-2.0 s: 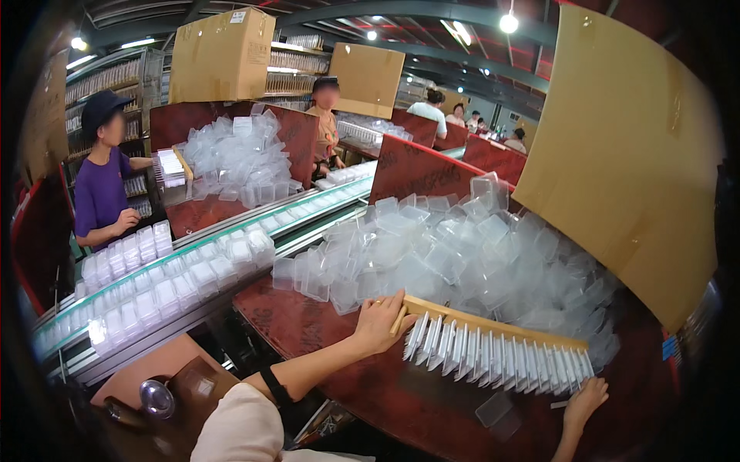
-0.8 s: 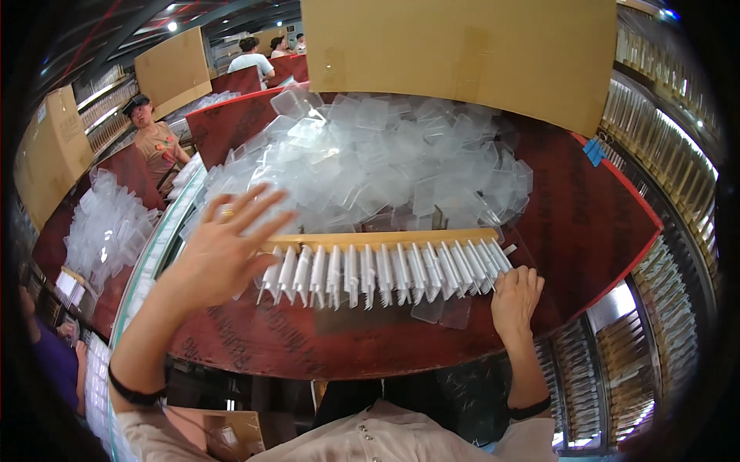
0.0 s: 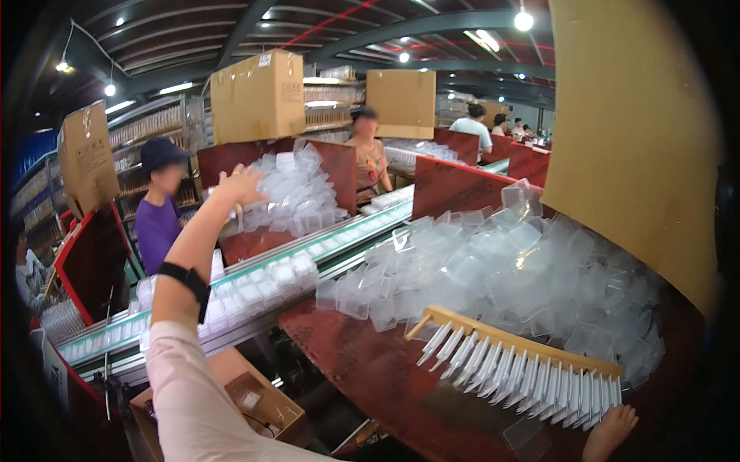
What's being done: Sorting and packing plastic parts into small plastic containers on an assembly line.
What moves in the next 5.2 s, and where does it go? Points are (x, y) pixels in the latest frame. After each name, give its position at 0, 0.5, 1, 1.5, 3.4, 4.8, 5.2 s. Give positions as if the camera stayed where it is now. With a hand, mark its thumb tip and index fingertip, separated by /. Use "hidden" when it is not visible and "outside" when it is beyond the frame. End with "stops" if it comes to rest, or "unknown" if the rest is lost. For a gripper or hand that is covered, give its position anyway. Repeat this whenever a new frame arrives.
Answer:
left hand: (265, 200)/(258, 174) (288, 183)/(289, 154) (268, 187)/(248, 170) (310, 289)/(306, 249) (288, 391)/(312, 357) unknown
right hand: (613, 411)/(615, 412) (637, 386)/(636, 392) unknown

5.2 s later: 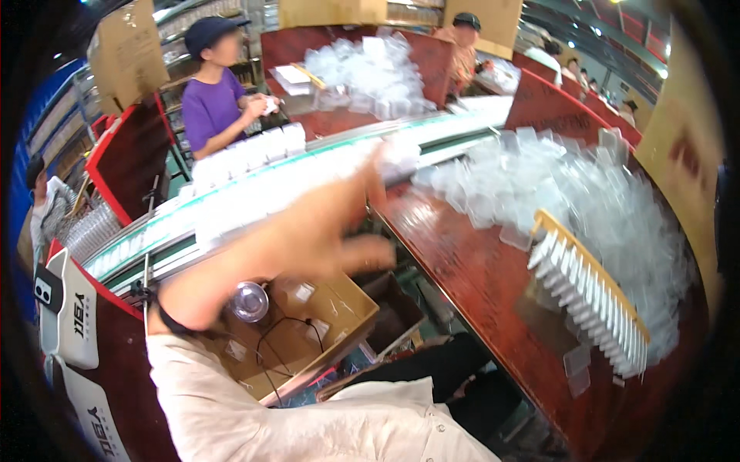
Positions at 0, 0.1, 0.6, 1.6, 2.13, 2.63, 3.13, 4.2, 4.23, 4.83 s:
clear hinged plastic box: (577, 370) (577, 370) (577, 370) (565, 382) (556, 364) (553, 382) (583, 408) (554, 380) (554, 380) (543, 377)
bunch of white floss picks: hidden hidden (636, 358) (636, 358) (634, 360) (638, 362) (628, 385) (561, 384) (561, 383) (548, 378)
bunch of white floss picks: hidden hidden hidden (645, 342) (645, 342) (645, 342) (645, 342) (643, 346) (643, 346) (558, 373)
left hand: (386, 255)/(399, 171) (395, 342)/(415, 276) (504, 387)/(528, 374) (557, 380)/(549, 376) (548, 369)/(526, 360) (532, 403)/(548, 389) (590, 414)/(585, 395) (534, 396)/(566, 365) (533, 395)/(565, 365) (518, 400)/(548, 352)
right hand: (663, 219)/(664, 169) (616, 320)/(622, 262) (573, 415)/(590, 405) (610, 387)/(626, 377) (617, 371)/(633, 355) (623, 372)/(637, 357) (612, 392)/(628, 377) (629, 359)/(635, 344) (629, 359)/(635, 344) (529, 392)/(549, 369)

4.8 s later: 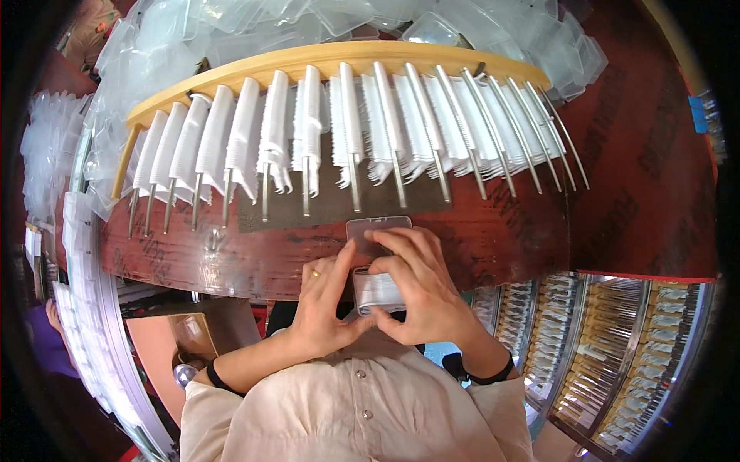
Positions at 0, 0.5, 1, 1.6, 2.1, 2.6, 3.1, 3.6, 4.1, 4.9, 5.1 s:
clear hinged plastic box: (378, 275) (356, 293) (395, 289) (415, 272) (129, 313) (78, 272) hidden hidden hidden hidden hidden
clear hinged plastic box: hidden hidden hidden hidden hidden hidden (485, 216) (489, 275) (467, 242) (394, 272) (385, 276)
bunch of white floss picks: (378, 291) (356, 292) (395, 289) (414, 272) (130, 312) hidden hidden hidden hidden hidden hidden
bunch of white floss picks: (379, 289) (347, 295) (398, 298) (423, 276) (122, 319) hidden hidden hidden hidden hidden hidden
bunch of white floss picks: hidden hidden hidden hidden hidden hidden (519, 137) (523, 168) (450, 252) (393, 289) (389, 292)
left hand: (378, 313)/(351, 241) (350, 308)/(315, 275) (376, 298)/(399, 256) (393, 282)/(413, 256) (145, 340)/(128, 334) (92, 268)/(73, 252) (396, 306)/(391, 222) (461, 302)/(480, 250) (442, 284)/(444, 206) (382, 318)/(365, 249) (372, 313)/(360, 267)
right hand: (377, 305)/(376, 263) (380, 318)/(370, 309) (393, 297)/(396, 274) (489, 190)/(515, 173) (536, 150)/(542, 138) (512, 169)/(522, 159) (513, 188)/(530, 150) (521, 192)/(524, 144) (508, 177)/(509, 124) (399, 301)/(417, 243) (400, 245)/(407, 224)

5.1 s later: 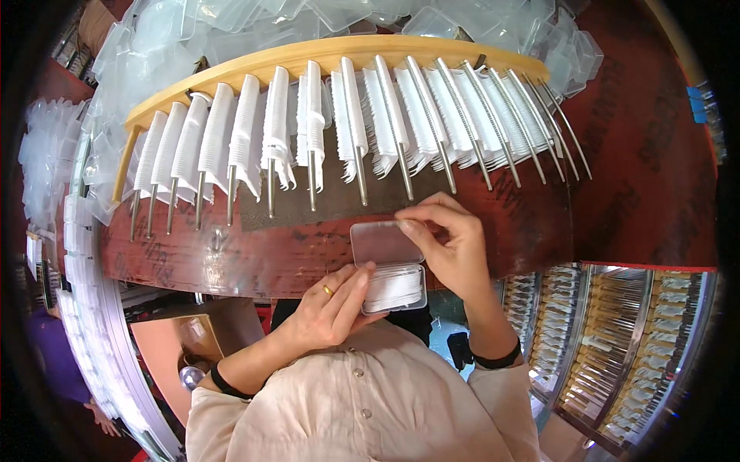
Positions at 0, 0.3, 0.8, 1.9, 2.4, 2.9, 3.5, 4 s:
clear hinged plastic box: (390, 271) (384, 287) (331, 272) hidden hidden hidden hidden hidden
clear hinged plastic box: hidden hidden hidden (467, 236) (480, 239) (421, 230) (378, 251) (376, 266)
bunch of white floss picks: (393, 288) (385, 286) (342, 264) hidden hidden hidden hidden hidden
bunch of white floss picks: hidden hidden hidden (516, 145) (501, 254) (422, 241) (379, 269) (379, 282)
bunch of white floss picks: hidden hidden hidden (529, 88) (529, 88) (529, 88) (532, 103) (378, 276)
left hand: (377, 309)/(364, 263) (361, 303)/(363, 279) (321, 288)/(332, 269) (440, 266)/(441, 229) (480, 287)/(470, 192) (415, 270)/(412, 199) (369, 296)/(374, 236) (373, 316)/(345, 236)
right hand: (403, 240)/(409, 219) (402, 317)/(400, 306) (506, 190)/(505, 171) (514, 173)/(526, 117) (493, 297)/(501, 217) (448, 269)/(480, 185) (496, 125)/(488, 93) (386, 298)/(382, 255)

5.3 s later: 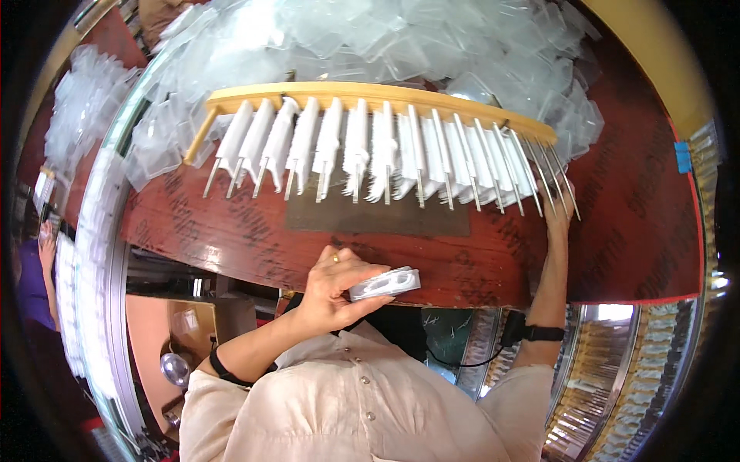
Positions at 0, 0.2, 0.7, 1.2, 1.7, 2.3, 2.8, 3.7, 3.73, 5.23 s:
clear hinged plastic box: (386, 283) (360, 274) (362, 286) (358, 288) (356, 300) (85, 326) hidden hidden hidden hidden
clear hinged plastic box: hidden hidden (534, 200) (534, 200) (534, 200) (490, 201) (446, 245) (463, 259) (460, 259) (368, 279)
bunch of white floss picks: (386, 283) (360, 274) (362, 286) (358, 288) (356, 300) hidden hidden hidden hidden hidden
bunch of white floss picks: (386, 283) (350, 272) (354, 285) (348, 289) (354, 305) hidden hidden hidden hidden hidden
bunch of white floss picks: hidden hidden hidden hidden hidden hidden (500, 178) (471, 263) (465, 265) (368, 295)
left hand: (382, 303)/(380, 268) (355, 292)/(359, 256) (352, 314)/(350, 278) (346, 312)/(323, 254) (337, 310)/(347, 294) (92, 324)/(78, 311) (323, 309)/(299, 245) (464, 295)/(450, 215) (462, 297)/(449, 217) (357, 322)/(343, 255)
right hand: (534, 182)/(550, 172) (518, 202)/(530, 186) (379, 316)/(376, 299) (375, 313)/(366, 301) (425, 287)/(441, 265) (501, 214)/(507, 191) (463, 232)/(484, 199) (465, 290)/(482, 240) (457, 295)/(475, 245) (366, 312)/(373, 263)

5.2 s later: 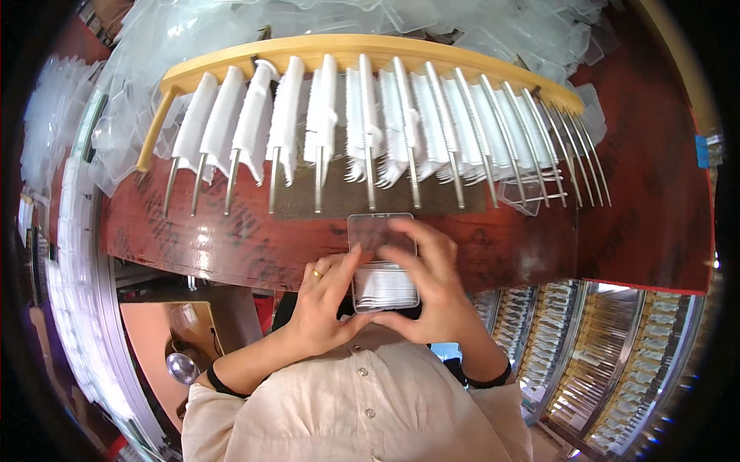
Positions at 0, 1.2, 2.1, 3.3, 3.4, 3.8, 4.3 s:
clear hinged plastic box: (384, 268) (300, 290) hidden hidden hidden hidden hidden
clear hinged plastic box: (526, 194) (526, 194) (526, 194) (423, 242) (415, 246) (401, 257) (383, 269)
bunch of white floss picks: (385, 286) (301, 289) hidden hidden hidden hidden hidden
bunch of white floss picks: hidden hidden (510, 165) (425, 259) (417, 263) (404, 276) (386, 289)
bunch of white floss picks: hidden hidden hidden (498, 108) (500, 111) (547, 223) (386, 288)
left hand: (372, 313)/(355, 243) (302, 302)/(285, 266) (196, 321)/(144, 284) (415, 288)/(411, 212) (402, 293)/(406, 218) (394, 314)/(376, 234) (372, 315)/(359, 259)
right hand: (382, 305)/(391, 252) (506, 196)/(532, 167) (476, 227)/(499, 183) (511, 144)/(500, 103) (510, 147)/(502, 106) (548, 243)/(553, 190) (420, 254)/(444, 216)

